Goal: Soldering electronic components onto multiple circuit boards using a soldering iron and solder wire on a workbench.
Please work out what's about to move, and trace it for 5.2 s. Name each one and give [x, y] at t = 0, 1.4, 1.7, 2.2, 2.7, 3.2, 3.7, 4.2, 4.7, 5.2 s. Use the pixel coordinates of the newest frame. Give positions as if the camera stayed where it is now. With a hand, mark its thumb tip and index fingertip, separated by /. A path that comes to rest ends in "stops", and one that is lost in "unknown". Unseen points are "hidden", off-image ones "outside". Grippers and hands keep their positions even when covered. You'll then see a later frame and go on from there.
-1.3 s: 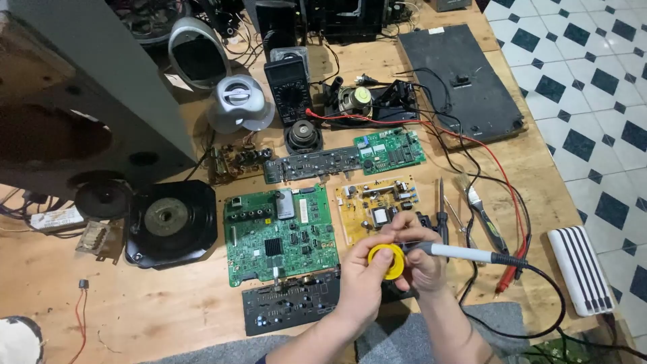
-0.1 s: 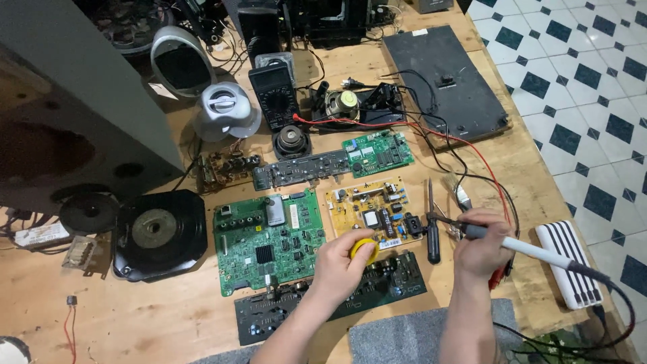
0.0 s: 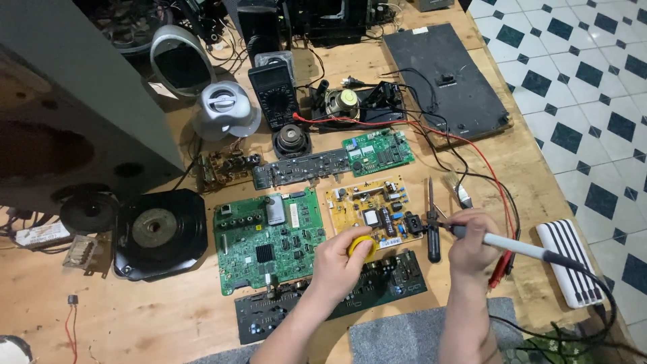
white and grey soldering iron: [502, 242] [484, 239] [475, 235] [482, 241] [462, 234] [469, 239] [458, 238] stops
yellow solder wire spool: [362, 248] [366, 247] [366, 245] [359, 250] [365, 251] [359, 249] [363, 248] [361, 248] [362, 254] [340, 250]
left hand: [368, 242]/[370, 230] [371, 242]/[373, 229] [372, 239]/[373, 227] [368, 243]/[371, 235] [373, 244]/[374, 236] [365, 241]/[367, 232] [371, 243]/[371, 233] [371, 243]/[371, 236] [373, 248]/[373, 241] [350, 242]/[352, 239]
right hand: [480, 218]/[455, 223] [459, 214]/[441, 220] [445, 204]/[434, 216] [456, 215]/[437, 230] [430, 214]/[423, 231] [438, 214]/[426, 229] [427, 212]/[419, 225] [433, 213]/[421, 226] [430, 217]/[420, 231] [435, 225]/[414, 237]

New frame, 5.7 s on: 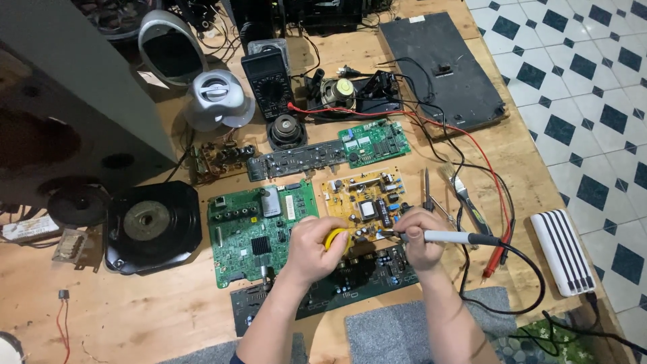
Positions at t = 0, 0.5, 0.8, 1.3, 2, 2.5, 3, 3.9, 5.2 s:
white and grey soldering iron: [440, 237] [432, 236] [443, 235] [424, 239] [413, 243] [431, 237] [437, 230] [458, 223] hidden
yellow solder wire spool: [338, 240] [335, 241] [327, 240] [347, 237] [367, 237] [370, 240] [370, 238] [330, 225] [238, 308]
left hand: [348, 232]/[350, 229] [345, 234]/[348, 231] [336, 232]/[341, 229] [347, 225]/[349, 216] [369, 236]/[370, 232] [372, 237]/[377, 232] [372, 238]/[374, 220] [324, 222]/[335, 212] [227, 313]/[226, 299]
right hand: [412, 227]/[397, 233] [403, 224]/[390, 234] [418, 223]/[401, 230] [387, 240]/[378, 233] [379, 241]/[378, 230] [399, 234]/[391, 223] [399, 226]/[394, 231] [434, 214]/[418, 210] unknown

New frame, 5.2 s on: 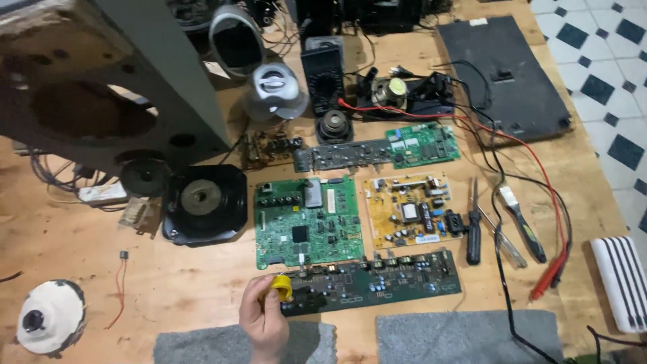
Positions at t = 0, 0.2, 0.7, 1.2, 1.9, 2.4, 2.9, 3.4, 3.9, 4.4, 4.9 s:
white and grey soldering iron: hidden hidden [349, 250] [339, 245] [334, 248] [347, 242] stops
yellow solder wire spool: [281, 287] [261, 278] [240, 261] [240, 267] [247, 267] [260, 268] [261, 267] [262, 263] [263, 262] [265, 260] [272, 258]
left hand: [271, 291]/[271, 278] [252, 278]/[256, 266] [239, 257]/[234, 249] [240, 260]/[242, 257] [245, 263]/[251, 260] [259, 264]/[264, 260] [260, 264]/[266, 260] [261, 259]/[268, 255] [262, 259]/[268, 254] [264, 256]/[268, 251] [272, 253]/[275, 247]
right hand: outside [346, 361]/[278, 326] [311, 242]/[313, 234] [314, 240]/[312, 231] [307, 243]/[305, 233] [321, 235]/[320, 232] [318, 235]/[318, 232] [318, 233]/[317, 229] [323, 231]/[321, 228] stops

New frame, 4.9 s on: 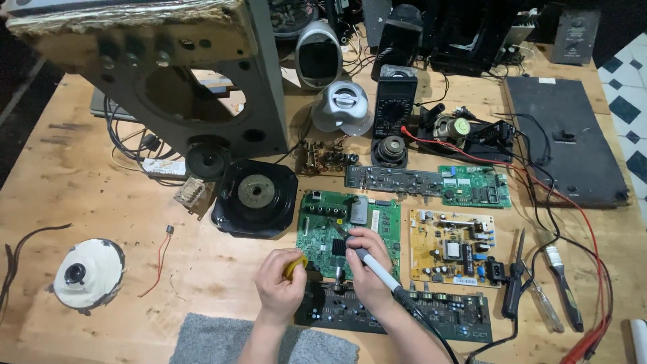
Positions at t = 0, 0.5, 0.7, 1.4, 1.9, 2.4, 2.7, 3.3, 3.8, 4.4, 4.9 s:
yellow solder wire spool: [295, 267] [288, 273] [284, 274] [283, 274] [282, 274] [273, 275] [275, 276] [266, 276] [260, 274] stops
left hand: [296, 262]/[300, 257] [287, 268]/[292, 266] [283, 271]/[289, 267] [283, 272]/[290, 269] [283, 270]/[289, 268] [273, 270]/[278, 266] [274, 271]/[281, 269] [265, 272]/[271, 269] [260, 270]/[265, 265] [253, 264]/[259, 261] [256, 266]/[262, 262]
right hand: [350, 249]/[347, 244] [358, 250]/[357, 245] [357, 250]/[356, 247] [355, 250]/[353, 250] [351, 252]/[350, 249] [352, 253]/[351, 250] [352, 254]/[351, 252] [352, 254]/[352, 251] [352, 254]/[352, 252] [337, 257]/[338, 251] [336, 257]/[337, 251]

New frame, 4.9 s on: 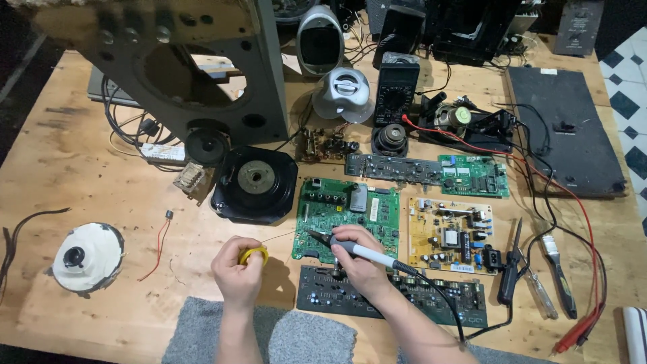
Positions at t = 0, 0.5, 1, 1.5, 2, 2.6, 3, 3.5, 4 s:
left hand: [254, 252]/[260, 248] [248, 252]/[253, 248] [246, 254]/[254, 250] [250, 255]/[258, 252] [253, 258]/[261, 256] [255, 257]/[263, 255] [260, 256]/[266, 254] [264, 256]/[270, 256] [263, 258]/[270, 257]

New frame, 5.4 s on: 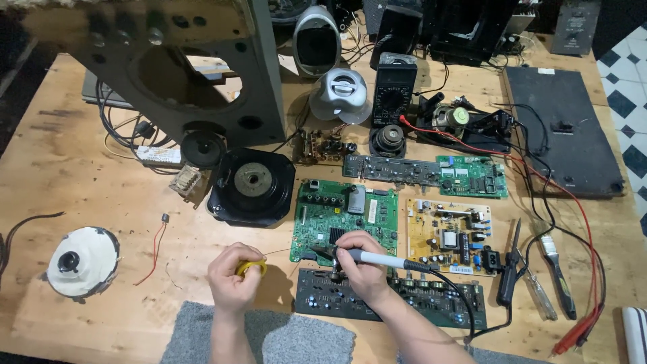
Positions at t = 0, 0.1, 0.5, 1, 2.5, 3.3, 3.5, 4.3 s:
right hand: [339, 248]/[340, 248] [338, 249]/[339, 249] [338, 248]/[339, 248] [335, 250]/[336, 250] [350, 248]/[352, 240] [340, 249]/[341, 246] stops

